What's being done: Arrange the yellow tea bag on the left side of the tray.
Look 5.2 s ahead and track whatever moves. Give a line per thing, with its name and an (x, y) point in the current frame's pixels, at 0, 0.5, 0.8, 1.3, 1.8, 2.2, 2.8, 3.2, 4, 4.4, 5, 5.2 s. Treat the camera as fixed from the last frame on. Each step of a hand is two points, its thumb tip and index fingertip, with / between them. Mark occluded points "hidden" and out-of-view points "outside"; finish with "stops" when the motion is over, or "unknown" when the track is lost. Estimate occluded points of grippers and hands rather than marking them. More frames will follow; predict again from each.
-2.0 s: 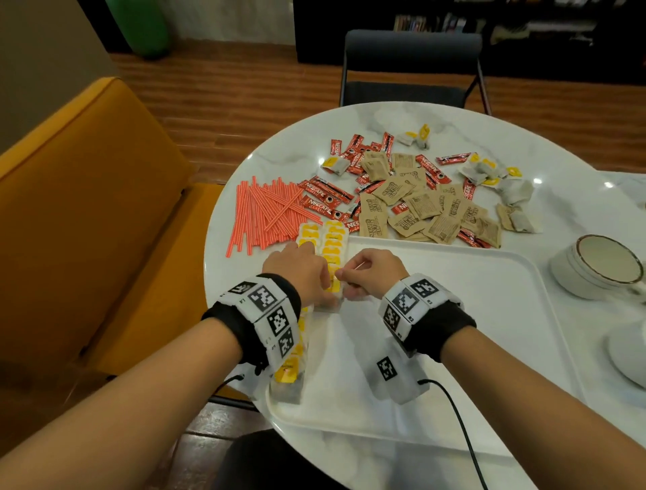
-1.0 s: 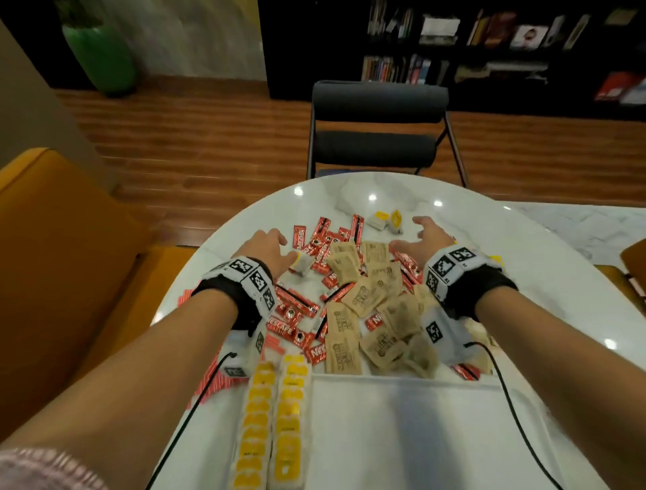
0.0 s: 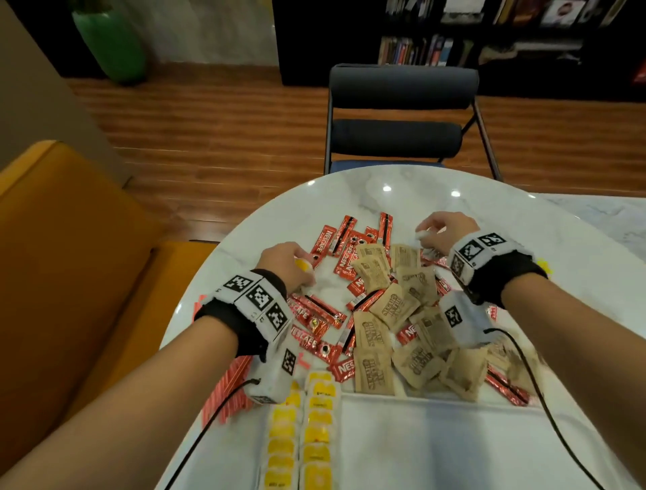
yellow-tag tea bag: (304, 266) (321, 336) (297, 445) outside outside outside hidden hidden hidden hidden hidden hidden
yellow-tag tea bag: (421, 235) (359, 321) (317, 421) outside outside outside outside outside outside outside outside outside
left hand: (314, 278)/(309, 260) (327, 334)/(326, 311) (308, 404)/(320, 412) (326, 456)/outside (288, 478)/outside (304, 449)/(332, 485) (259, 467)/outside outside outside outside outside outside
right hand: (418, 235)/(417, 231) (341, 324)/(338, 303) (302, 429)/(310, 383) outside/(317, 452) outside/(271, 459) outside/(282, 461) outside outside outside outside outside outside

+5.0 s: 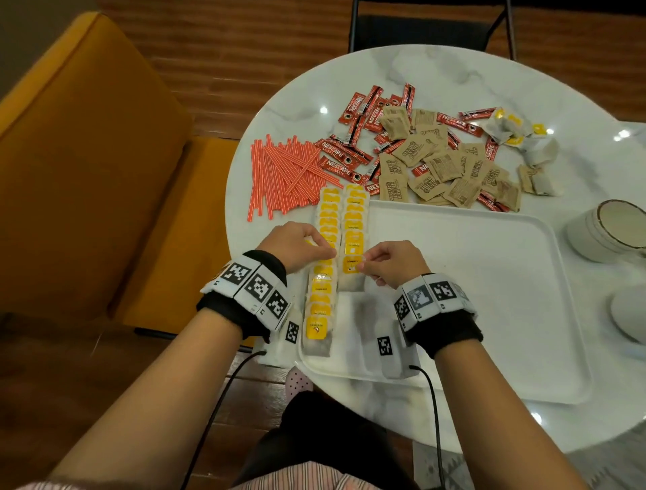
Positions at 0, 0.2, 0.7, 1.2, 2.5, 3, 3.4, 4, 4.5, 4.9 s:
yellow-tag tea bag: hidden hidden hidden hidden hidden hidden hidden (355, 253) (369, 270) (375, 278)
yellow-tag tea bag: (352, 272) (352, 269) (360, 266) (359, 259) stops
yellow-tag tea bag: hidden hidden hidden hidden (354, 286) (353, 272) (354, 268) hidden hidden hidden
left hand: (339, 248)/(327, 248) (346, 253)/(335, 251) (354, 268)/(345, 256) (367, 237)/(347, 239) (342, 273)/(337, 273) (356, 281)/(335, 264) (358, 275)/(344, 257) (367, 203)/(371, 228) (372, 252)/(376, 234) (377, 276)/(373, 269)
right hand: (355, 263)/(364, 260) (355, 260)/(364, 260) (356, 255)/(364, 256) (370, 252)/(375, 251) (358, 283)/(360, 278) (355, 268)/(359, 265) (353, 264)/(361, 260) (347, 257)/(354, 247) (380, 257)/(386, 257) (378, 262)/(385, 252)

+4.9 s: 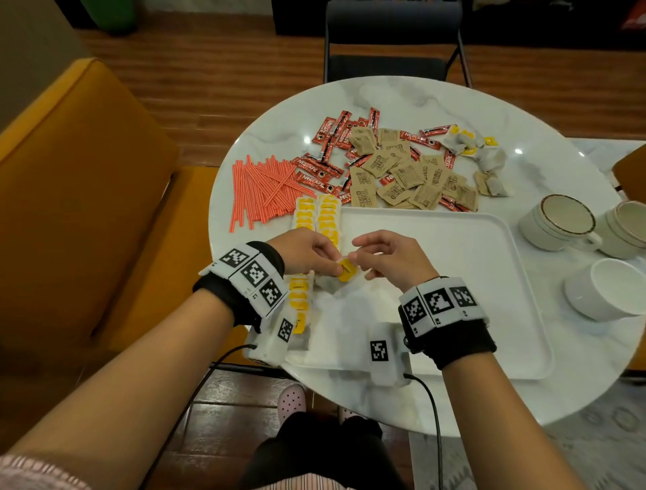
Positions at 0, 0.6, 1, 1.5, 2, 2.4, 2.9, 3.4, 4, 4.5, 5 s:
yellow-tag tea bag: (345, 270) (326, 287) (324, 274) (326, 277) hidden hidden hidden hidden hidden hidden (322, 269)
bunch of yellow-tag tea bags: (467, 142) (467, 142) (467, 142) (467, 142) (467, 142) (467, 142) (471, 139) (470, 146) (451, 139) (386, 193) (312, 216)
left hand: (347, 269)/(342, 262) (328, 287)/(314, 283) (333, 291)/(316, 261) (334, 287)/(326, 255) (389, 237)/(382, 221) (444, 163)/(434, 152) (466, 134)/(429, 127) (470, 141)/(460, 137) (445, 144)/(453, 138) (402, 166)/(401, 172) (329, 208)/(322, 197)
right hand: (347, 256)/(352, 246) (335, 281)/(339, 283) (335, 270)/(337, 270) (333, 277)/(339, 271) (419, 215)/(431, 208) (483, 149)/(513, 136) (493, 146)/(499, 127) (481, 157)/(478, 150) (462, 137)/(460, 122) (380, 183)/(383, 172) (350, 205)/(359, 201)

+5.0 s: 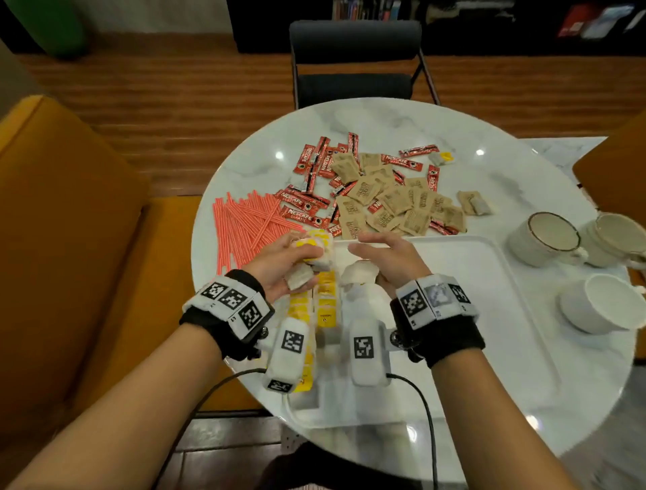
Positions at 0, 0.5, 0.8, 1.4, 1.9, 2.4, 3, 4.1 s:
bunch of yellow-tag tea bags: (307, 260) (325, 264) (320, 266) (278, 286) (275, 299) (271, 306) (276, 310) (299, 308)
yellow-tag tea bag: (359, 274) (354, 254) (343, 247) (349, 315) (329, 346) (329, 338) (327, 336) (324, 341)
left hand: (324, 251)/(316, 240) (350, 267)/(347, 251) (342, 258)/(334, 247) (299, 277)/(295, 267) (295, 291)/(290, 282) (291, 296)/(285, 290) (297, 300)/(292, 291) (325, 307)/(325, 284)
right hand: (346, 246)/(355, 241) (356, 223)/(343, 244) (347, 238)/(348, 240) (349, 307)/(355, 304) (332, 332)/(338, 331) (327, 333)/(346, 312) (325, 353)/(338, 322) (331, 297)/(337, 293)

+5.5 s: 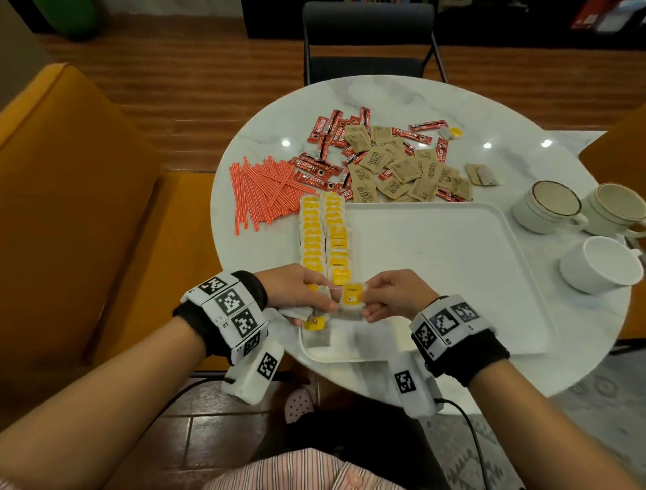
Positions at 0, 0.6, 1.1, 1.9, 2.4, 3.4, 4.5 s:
bunch of yellow-tag tea bags: (315, 295) (295, 283) (296, 276) (316, 279) (301, 277) (314, 269) (304, 316)
yellow-tag tea bag: (351, 299) (340, 292) stops
yellow-tag tea bag: hidden hidden hidden (337, 272) (337, 268) (350, 270) (357, 315)
left hand: (341, 304)/(345, 295) (320, 286)/(315, 279) (320, 280)/(315, 275) (331, 269)/(338, 262) (332, 256)/(331, 260) (350, 264)/(346, 261) (346, 302)/(339, 308)
right hand: (359, 299)/(364, 294) (349, 289)/(354, 288) (334, 315)/(350, 293) (332, 280)/(339, 269) (348, 261)/(344, 245) (343, 268)/(343, 271) (360, 301)/(363, 300)

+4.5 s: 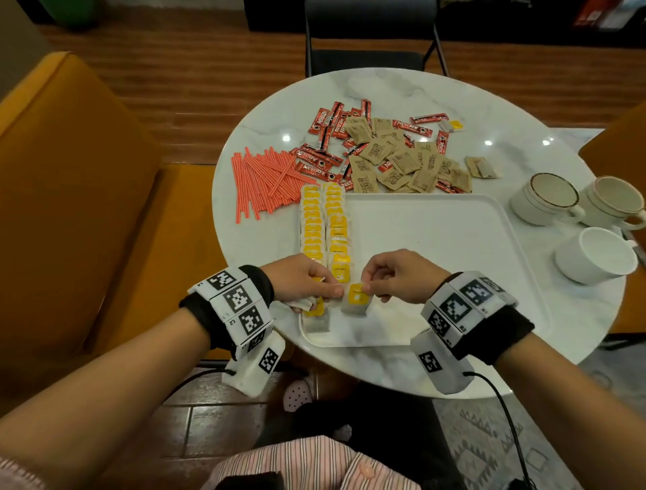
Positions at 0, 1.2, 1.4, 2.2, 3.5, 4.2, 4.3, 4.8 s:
bunch of yellow-tag tea bags: (305, 301) hidden hidden (325, 246) (311, 292) hidden hidden hidden
yellow-tag tea bag: (356, 299) (346, 284) (343, 289) (343, 287) hidden hidden hidden hidden
yellow-tag tea bag: hidden hidden hidden (330, 242) (352, 278) (343, 297) (342, 297) (348, 298)
left hand: (346, 287)/(339, 294) (354, 289)/(338, 270) (354, 287)/(336, 265) (336, 222)/(343, 224) (349, 273)/(341, 283) (331, 281)/(316, 278) (341, 292)/(322, 290) (353, 308)/(341, 284)
right hand: (360, 287)/(363, 286) (343, 268)/(346, 264) (343, 268)/(347, 263) (331, 247)/(343, 243) (352, 262)/(350, 258) (336, 283)/(338, 280) (337, 283)/(339, 280) (350, 282)/(343, 277)

